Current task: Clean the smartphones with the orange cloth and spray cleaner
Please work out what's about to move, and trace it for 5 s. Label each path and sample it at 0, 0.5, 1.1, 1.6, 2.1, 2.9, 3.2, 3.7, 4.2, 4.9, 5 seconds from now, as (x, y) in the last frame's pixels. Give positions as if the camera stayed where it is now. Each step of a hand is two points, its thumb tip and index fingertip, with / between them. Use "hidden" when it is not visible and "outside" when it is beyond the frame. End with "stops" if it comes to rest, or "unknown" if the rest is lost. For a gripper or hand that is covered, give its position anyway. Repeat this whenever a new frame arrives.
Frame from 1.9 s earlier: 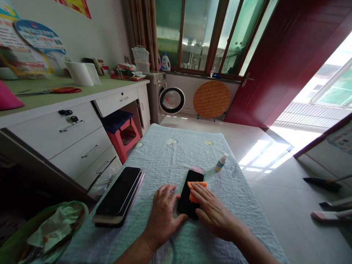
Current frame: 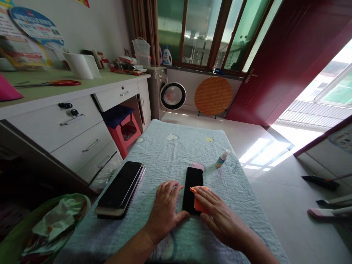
orange cloth: (198, 199) (195, 172) (196, 193) (196, 193) (199, 175) (209, 175) (206, 178) (206, 177) (206, 177) (207, 172) (206, 174)
left hand: (187, 209)/(184, 188) (191, 213)/(185, 189) (191, 213)/(186, 191) (187, 212)/(187, 192) (194, 214)/(188, 193) stops
right hand: (201, 216)/(192, 193) (196, 180)/(190, 166) (194, 214)/(187, 192) (198, 208)/(190, 189) (203, 183)/(198, 169) (211, 170)/(210, 169) (210, 172)/(205, 169) (206, 181)/(202, 175) (205, 177)/(201, 177) (206, 172)/(203, 175) (205, 172)/(201, 177)

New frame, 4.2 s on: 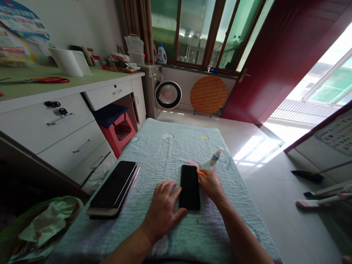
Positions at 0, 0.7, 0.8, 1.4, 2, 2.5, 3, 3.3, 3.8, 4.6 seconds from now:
orange cloth: (201, 175) (201, 169) (201, 171) (206, 210) (199, 167) (189, 164) (192, 164) (192, 163) (187, 163) (185, 163)
right hand: (200, 174)/(196, 174) (201, 169)/(197, 172) (199, 169)/(196, 174) (204, 207)/(198, 209) (200, 166)/(197, 165) (190, 163)/(187, 164) (194, 164)/(191, 166) (191, 163)/(190, 166) (189, 163)/(185, 164) (187, 163)/(183, 165)

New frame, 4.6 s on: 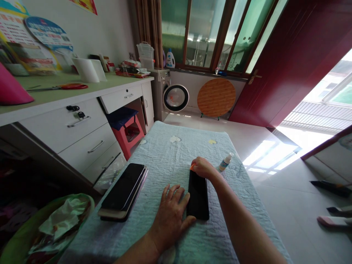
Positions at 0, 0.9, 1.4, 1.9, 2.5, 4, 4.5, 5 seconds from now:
orange cloth: (193, 167) (209, 180) (214, 215) (209, 174) (200, 211) (188, 176) stops
left hand: (195, 218)/(191, 195) (197, 218)/(191, 196) (194, 216)/(191, 196) (196, 217)/(191, 196) (198, 218)/(191, 196) (195, 216)/(186, 186) (190, 212)/(183, 184) (192, 214)/(186, 188)
right hand: (195, 168)/(191, 170) (212, 180)/(207, 183) (216, 215)/(211, 220) (210, 175)/(206, 174) (204, 214)/(196, 219) (191, 175)/(187, 178) (188, 204)/(187, 206) (191, 174)/(190, 177)

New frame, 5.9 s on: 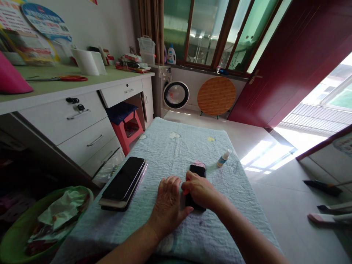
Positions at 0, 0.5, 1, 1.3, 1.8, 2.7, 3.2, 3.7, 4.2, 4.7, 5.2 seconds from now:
orange cloth: (192, 164) (194, 162) (189, 164) (198, 164) (205, 170) (205, 200) (191, 198) (193, 200) (190, 204) (196, 208) (190, 208)
left hand: (190, 204)/(183, 180) (191, 206)/(186, 184) (193, 209)/(187, 187) (192, 208)/(189, 187) (192, 208)/(189, 185) (184, 200)/(185, 182) (183, 201)/(187, 186) (180, 194)/(187, 185) (182, 196)/(187, 185) stops
right hand: (186, 192)/(187, 195) (196, 162)/(192, 163) (192, 164)/(187, 166) (200, 164)/(194, 165) (205, 170)/(202, 172) (210, 202)/(203, 206) (196, 198)/(188, 199) (199, 202)/(190, 203) (188, 213)/(185, 216) (198, 206)/(195, 211) (191, 206)/(190, 209)

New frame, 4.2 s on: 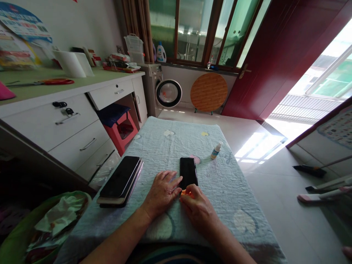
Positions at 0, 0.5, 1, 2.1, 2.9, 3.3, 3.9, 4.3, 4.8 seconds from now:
orange cloth: (186, 194) (192, 198) (186, 198) (192, 197) (186, 197) (193, 198) (190, 197) (207, 194) (203, 198)
left hand: (179, 189)/(183, 178) (179, 189)/(183, 179) (180, 189)/(183, 178) (180, 189)/(183, 179) (181, 190)/(182, 178) (180, 190)/(183, 178) (180, 189)/(183, 178) (179, 189)/(182, 178) (183, 196)/(181, 185)
right hand: (185, 203)/(181, 206) (194, 196)/(191, 200) (188, 196)/(186, 199) (193, 196)/(191, 197) (186, 196)/(185, 198) (194, 196)/(192, 198) (191, 196)/(189, 197) (207, 194)/(205, 195) (197, 188)/(198, 191)

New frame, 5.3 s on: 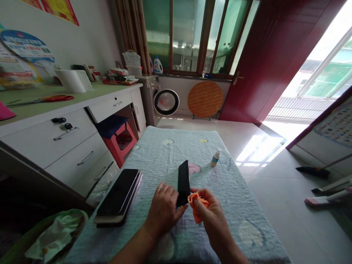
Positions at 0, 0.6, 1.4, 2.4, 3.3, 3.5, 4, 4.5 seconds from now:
orange cloth: (197, 206) (194, 207) (189, 189) (188, 187) (192, 209) (193, 212) (194, 212) (188, 212)
black smartphone: (184, 183) (173, 182) (182, 192) (182, 192) (188, 185) (188, 185) (187, 185) (184, 185)
left hand: (186, 203)/(179, 201) (174, 193)/(172, 204) (186, 210)/(188, 221) (179, 200)/(174, 189) (189, 195)/(187, 181) (191, 195)/(192, 184) (191, 195)/(192, 184) (190, 198)/(190, 185)
right hand: (192, 195)/(191, 194) (189, 198)/(191, 198) (191, 190)/(188, 188) (191, 188)/(188, 189) (189, 206)/(190, 206) (189, 208)/(190, 210) (190, 209)/(192, 210) (184, 212)/(187, 211)

